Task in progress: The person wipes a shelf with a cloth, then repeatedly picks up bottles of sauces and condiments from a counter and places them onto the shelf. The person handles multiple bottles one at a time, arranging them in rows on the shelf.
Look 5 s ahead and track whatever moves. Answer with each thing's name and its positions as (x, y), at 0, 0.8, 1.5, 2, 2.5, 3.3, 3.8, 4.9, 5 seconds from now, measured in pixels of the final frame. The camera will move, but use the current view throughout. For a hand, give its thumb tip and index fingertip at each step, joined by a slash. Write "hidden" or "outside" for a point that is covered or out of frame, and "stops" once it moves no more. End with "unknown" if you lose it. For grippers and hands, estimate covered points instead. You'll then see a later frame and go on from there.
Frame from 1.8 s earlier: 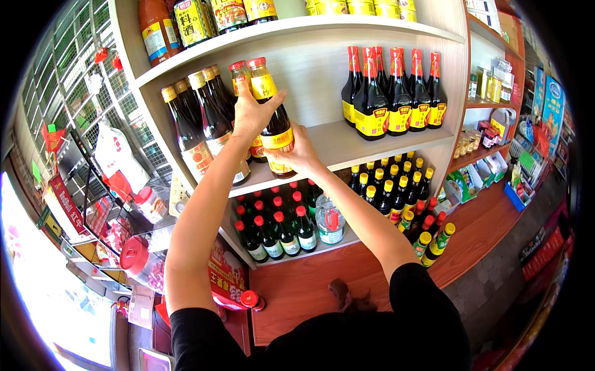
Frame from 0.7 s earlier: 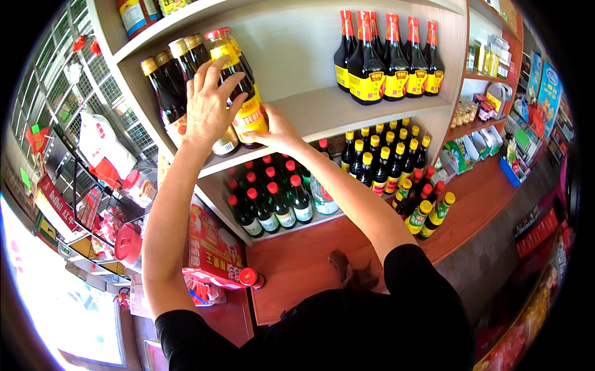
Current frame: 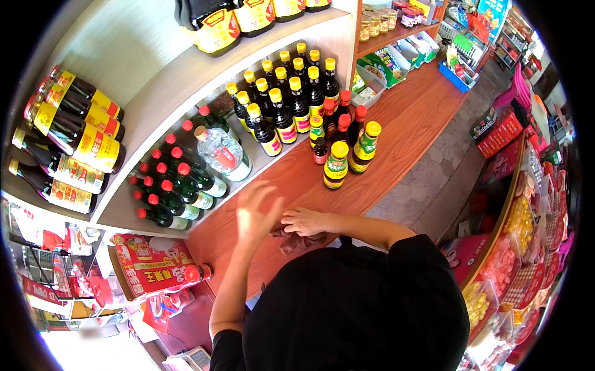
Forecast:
brown cloth: (299, 240) (337, 198) (279, 189) (314, 214) (303, 211) (300, 211) (302, 211) (311, 204) (311, 204)
large yellow-capped sauce bottle with green label: (336, 166) (300, 194) (281, 204) (285, 205) (163, 185) (101, 95) (101, 92) (102, 82) (102, 82)
left hand: (280, 201)/(273, 190) (306, 188)/(301, 187) (294, 203)/(288, 196) (294, 192)/(287, 191) (182, 162)/(159, 139) (88, 62)/(84, 67) (87, 60)/(74, 64) (159, 129)/(151, 110) (222, 175)/(213, 158)
right hand: (297, 235)/(287, 231) (347, 199)/(336, 189) (270, 167)/(264, 176) (293, 195)/(285, 201) (306, 212)/(297, 203) (313, 215)/(301, 202) (314, 213)/(302, 200) (353, 140)/(360, 141) (345, 153)/(352, 151)

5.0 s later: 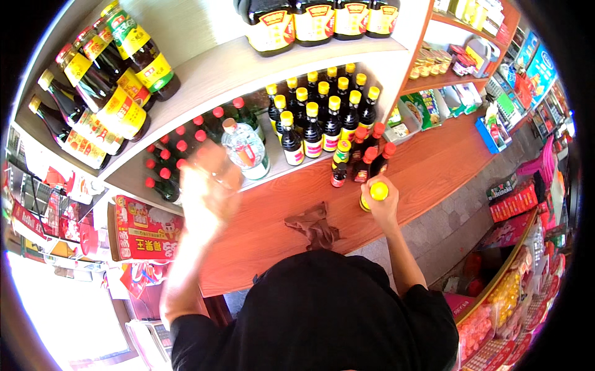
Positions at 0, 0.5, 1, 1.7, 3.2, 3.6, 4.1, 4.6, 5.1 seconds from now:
brown cloth: (315, 225) (315, 225) (318, 223) (264, 213) (307, 224) (307, 224) (307, 224) (307, 224) (306, 213)
large yellow-capped sauce bottle with green label: (374, 195) (258, 229) (250, 225) (255, 219) (126, 58) (134, 59) (128, 62) (128, 50) (128, 68)
left hand: (238, 177)/(235, 159) (274, 228)/(265, 219) (266, 228)/(253, 217) (270, 222)/(257, 210) (153, 55)/(129, 62) (151, 74)/(111, 48) (150, 73)/(120, 52) (151, 80)/(119, 60) (269, 231)/(266, 222)
right hand: (362, 186)/(369, 187) (246, 239)/(247, 224) (317, 238)/(309, 227) (262, 204)/(263, 198) (147, 112)/(151, 73) (159, 85)/(166, 67) (158, 60)/(166, 59) (158, 77)/(164, 64) (309, 240)/(298, 232)

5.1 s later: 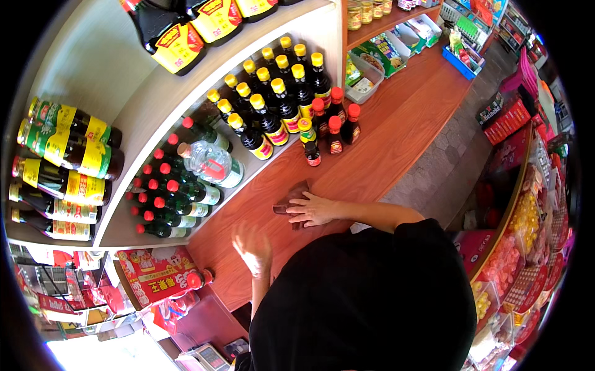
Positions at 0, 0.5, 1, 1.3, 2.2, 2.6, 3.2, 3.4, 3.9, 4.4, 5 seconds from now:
brown cloth: (293, 201) (398, 139) (380, 150) (367, 168) stops
small red-capped dark bottle: (351, 125) (351, 125) (351, 125) (351, 125) (373, 116) (179, 44) (118, 93) (120, 92) (118, 81) (113, 83) (89, 112)
small black-capped bottle with red label: (312, 154) (312, 154) (312, 154) (311, 155) (313, 174) stops
left hand: (261, 233)/(254, 226) (308, 201)/(305, 196) (320, 163)/(300, 147) (323, 160)/(307, 151) (279, 226)/(267, 222) (263, 225)/(254, 218) (238, 280)/(233, 277) (242, 271)/(237, 267) (253, 266)/(247, 261) (261, 263)/(256, 259) (268, 270)/(264, 267)
right hand: (306, 226)/(293, 221) (386, 158)/(382, 145) (371, 173)/(365, 158) (364, 145)/(364, 128) (370, 113)/(373, 104) (162, 47)/(164, 24) (98, 102)/(113, 83) (127, 116)/(130, 82) (123, 101)/(123, 75) (122, 102)/(118, 78) (122, 145)/(118, 138)

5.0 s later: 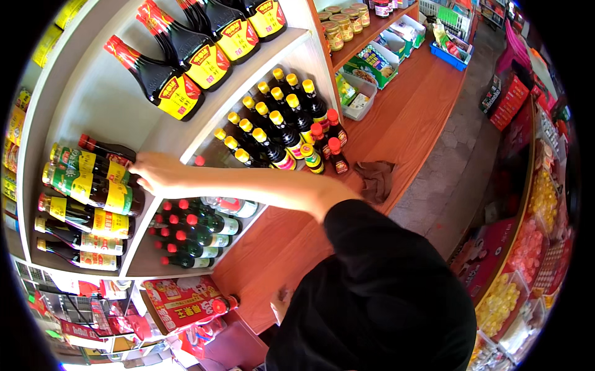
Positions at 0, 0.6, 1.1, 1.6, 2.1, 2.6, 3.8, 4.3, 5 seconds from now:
small red-capped dark bottle: (338, 158) (339, 155) (290, 100) (125, 135) (121, 139) (114, 140) stops
small red-capped dark bottle: (337, 127) (337, 127) (337, 127) (337, 127) (337, 127) (337, 127) (188, 92) (127, 144) (118, 147)
left hand: (289, 290)/(285, 287) (313, 218)/(306, 211) (258, 236)/(249, 229) (277, 270)/(267, 265) (274, 282)/(267, 277) (282, 277)/(275, 272) (199, 233)/(182, 222) (184, 186)/(146, 174) (189, 174)/(155, 160)
right hand: (142, 180)/(138, 174) (337, 162)/(335, 146) (286, 110)/(283, 90) (112, 138)/(118, 125) (108, 139)/(105, 127) (328, 113)/(327, 106) (167, 115)/(162, 83) (104, 156)/(113, 134) (319, 125)/(318, 118)

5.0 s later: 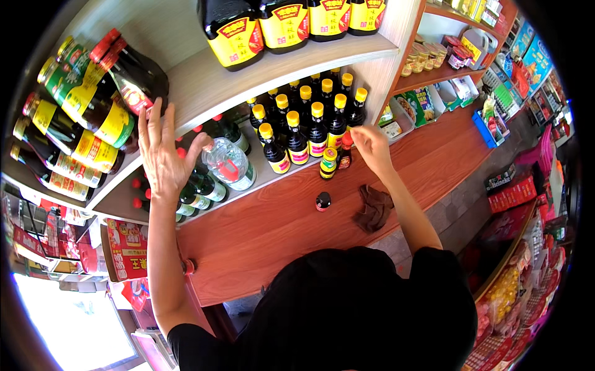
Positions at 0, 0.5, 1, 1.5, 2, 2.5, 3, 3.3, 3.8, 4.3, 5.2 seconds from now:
small red-capped dark bottle: (109, 63) (109, 63) (109, 63) (109, 63) (109, 63) (109, 63) (141, 49) (138, 44) stops
small red-capped dark bottle: (345, 150) (344, 149) (367, 127) (139, 91) (133, 86) (127, 90) stops
small black-capped bottle with red label: (323, 201) (323, 201) (323, 201) (323, 201) (323, 201) (323, 201) (323, 201) (323, 201) (321, 202) (201, 175) (164, 89)
small yellow-capped bottle with green label: (328, 163) (328, 163) (328, 163) (328, 163) (328, 163) (328, 163) (328, 163) (328, 163) (327, 162) (320, 158) (189, 54)
left hand: (203, 134)/(170, 104) (190, 126)/(151, 108) (201, 123)/(154, 105) (175, 164)/(140, 144) (198, 148)/(162, 126) (191, 154)/(157, 131) (195, 148)/(156, 123) (217, 188)/(197, 169) (331, 208)/(318, 191) (240, 173)/(222, 164) (193, 104)/(146, 96)
right hand: (352, 137)/(354, 130) (339, 163)/(342, 146) (360, 141)/(365, 125) (143, 113)/(147, 86) (164, 118)/(163, 79) (155, 75)/(167, 59) (162, 73)/(160, 54) (255, 117)/(245, 105) (323, 175)/(330, 151) (314, 180)/(316, 155) (188, 83)/(210, 49)

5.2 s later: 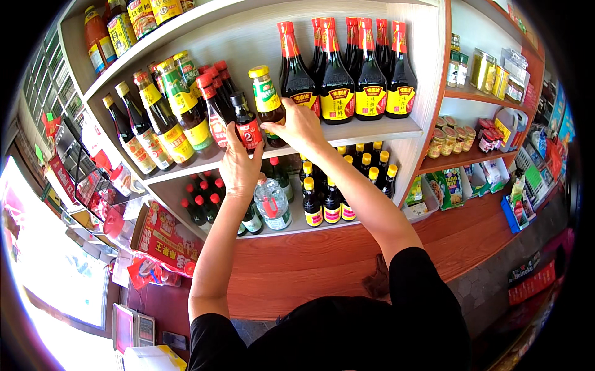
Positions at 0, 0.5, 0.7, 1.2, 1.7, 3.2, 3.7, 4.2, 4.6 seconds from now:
brown cloth: (377, 279) (377, 279) (377, 279) (384, 268) (283, 242) outside (202, 357) (175, 306) (175, 306)
left hand: (261, 143)/(231, 124) (260, 140)/(241, 123) (259, 154)/(240, 135) (261, 320)/(258, 319) (244, 352)/(241, 350) outside outside outside outside
right hand: (263, 127)/(283, 107) (266, 129)/(286, 125) (265, 138)/(281, 134) (382, 284)/(383, 267) (286, 252)/(282, 237) outside (203, 358)/(203, 361) (186, 343)/(173, 327) (173, 336)/(170, 318)

